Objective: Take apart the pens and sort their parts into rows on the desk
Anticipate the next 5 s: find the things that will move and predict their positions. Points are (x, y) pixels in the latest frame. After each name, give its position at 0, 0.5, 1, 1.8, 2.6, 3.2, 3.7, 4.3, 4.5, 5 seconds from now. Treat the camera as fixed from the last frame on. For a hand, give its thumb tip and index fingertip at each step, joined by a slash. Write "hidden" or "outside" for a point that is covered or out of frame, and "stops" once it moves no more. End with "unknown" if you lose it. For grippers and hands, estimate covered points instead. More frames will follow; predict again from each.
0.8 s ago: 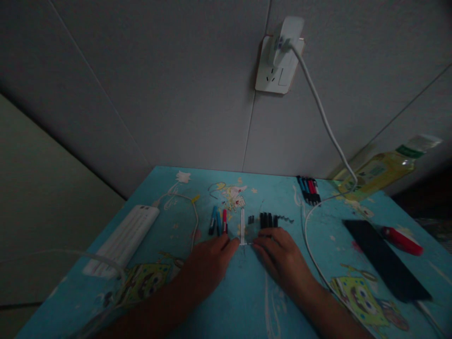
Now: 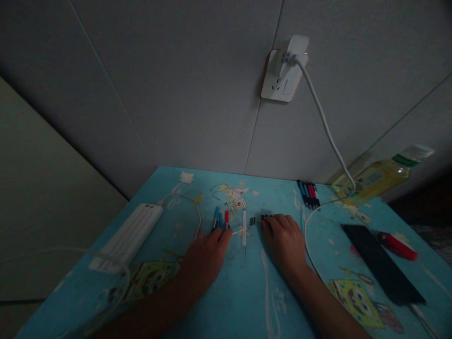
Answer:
white ink refill: (239, 232) (240, 233) (240, 233) (239, 232) (240, 234) (240, 234) (241, 234) (246, 231) (251, 229) (253, 235)
left hand: (221, 241)/(230, 235) (222, 243)/(231, 237) (221, 242)/(230, 238) (220, 243)/(230, 237) (222, 243)/(231, 239) (222, 244)/(232, 240) (221, 243)/(230, 239) (228, 242)/(236, 235) (234, 246)/(242, 234) (238, 256)/(241, 253)
right hand: (265, 223)/(265, 223) (263, 224)/(262, 226) (263, 225)/(259, 223) (265, 230)/(260, 222) (262, 229)/(258, 224) (263, 229)/(261, 225) (263, 228)/(262, 222) (249, 251)/(240, 233) (257, 240)/(249, 226) (258, 232)/(252, 223)

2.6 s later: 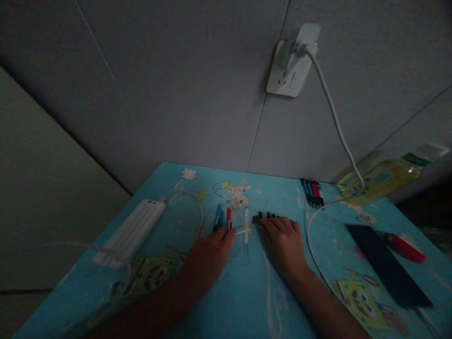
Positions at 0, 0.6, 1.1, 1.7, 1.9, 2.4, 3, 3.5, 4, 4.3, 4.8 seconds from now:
white ink refill: (242, 232) (242, 231) (243, 231) (248, 229) (254, 227) (255, 233) (236, 224) (236, 225) (243, 223) stops
left hand: (224, 240)/(233, 236) (223, 242)/(233, 237) (223, 241)/(232, 237) (230, 239)/(238, 233) (236, 244)/(244, 232) (240, 254)/(243, 251) (234, 248)/(240, 244) (235, 248)/(238, 246) (232, 248)/(240, 245) (235, 248)/(244, 244) (236, 250)/(245, 247)
right hand: (264, 227)/(260, 222) (265, 227)/(263, 224) (266, 227)/(264, 220) (251, 249)/(242, 231) (259, 238)/(251, 224) (260, 230)/(255, 221) (253, 244)/(247, 238) (251, 248)/(241, 237) (249, 250)/(243, 243) stops

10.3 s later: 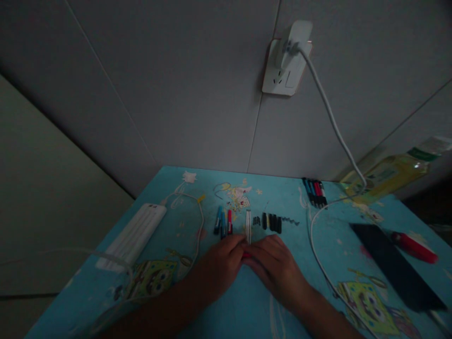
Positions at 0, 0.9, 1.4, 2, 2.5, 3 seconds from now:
red pen barrel: (246, 254) (239, 237) (237, 249) (235, 243) (233, 240) (235, 217)
left hand: (241, 253)/(249, 248) (229, 232)/(224, 225) (234, 240)/(237, 231) (243, 252)/(250, 246) (236, 243)/(241, 238) (248, 269)/(247, 263)
right hand: (248, 262)/(241, 253) (250, 251)/(246, 261) (265, 224)/(260, 221) (241, 190)/(239, 188) (242, 244)/(235, 235) (243, 228)/(236, 224)

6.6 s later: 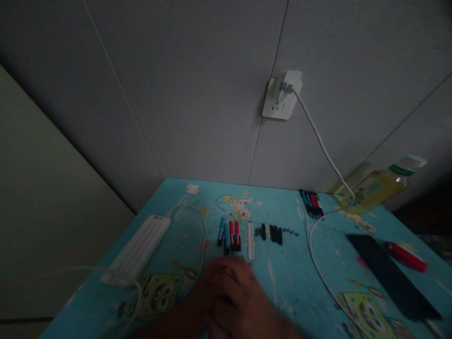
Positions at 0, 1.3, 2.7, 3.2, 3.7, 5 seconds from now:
blue pen with black grip: (307, 203) (307, 203) (307, 203) (306, 202) (256, 221) (258, 259)
left hand: (236, 281)/(244, 268) (234, 260)/(233, 264) (243, 258)/(241, 267) (240, 251)/(236, 256) (255, 285)/(266, 277) (248, 265)/(252, 257)
right hand: (204, 319)/(211, 308) (180, 315)/(176, 289) (309, 209)/(309, 210) (312, 211)/(312, 212) (284, 232)/(276, 227) (262, 260)/(255, 257)

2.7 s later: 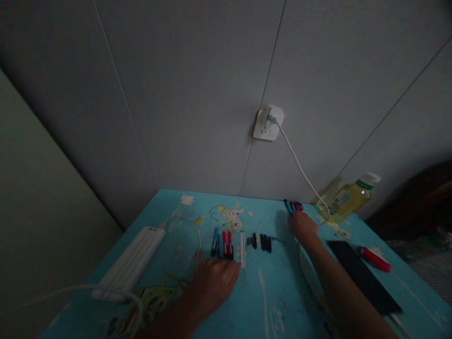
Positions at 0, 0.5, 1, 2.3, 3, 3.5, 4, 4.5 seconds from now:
blue pen with black grip: (289, 208) (289, 213) (246, 227) (252, 260) (249, 260) stops
small pen tip cone: hidden hidden hidden hidden (253, 261) (287, 240) stops
left hand: (236, 266)/(233, 275) (232, 259)/(228, 265) (247, 289)/(256, 280) (241, 272)/(244, 265) (238, 267)/(243, 264) (237, 267)/(243, 260) (238, 268)/(243, 261) (242, 272)/(245, 266)
right hand: (294, 218)/(295, 220) (297, 220)/(298, 222) (272, 239)/(265, 235) (253, 266)/(247, 264) (264, 268)/(256, 266) (292, 242)/(288, 242) (293, 245)/(286, 236) (281, 247)/(275, 240)

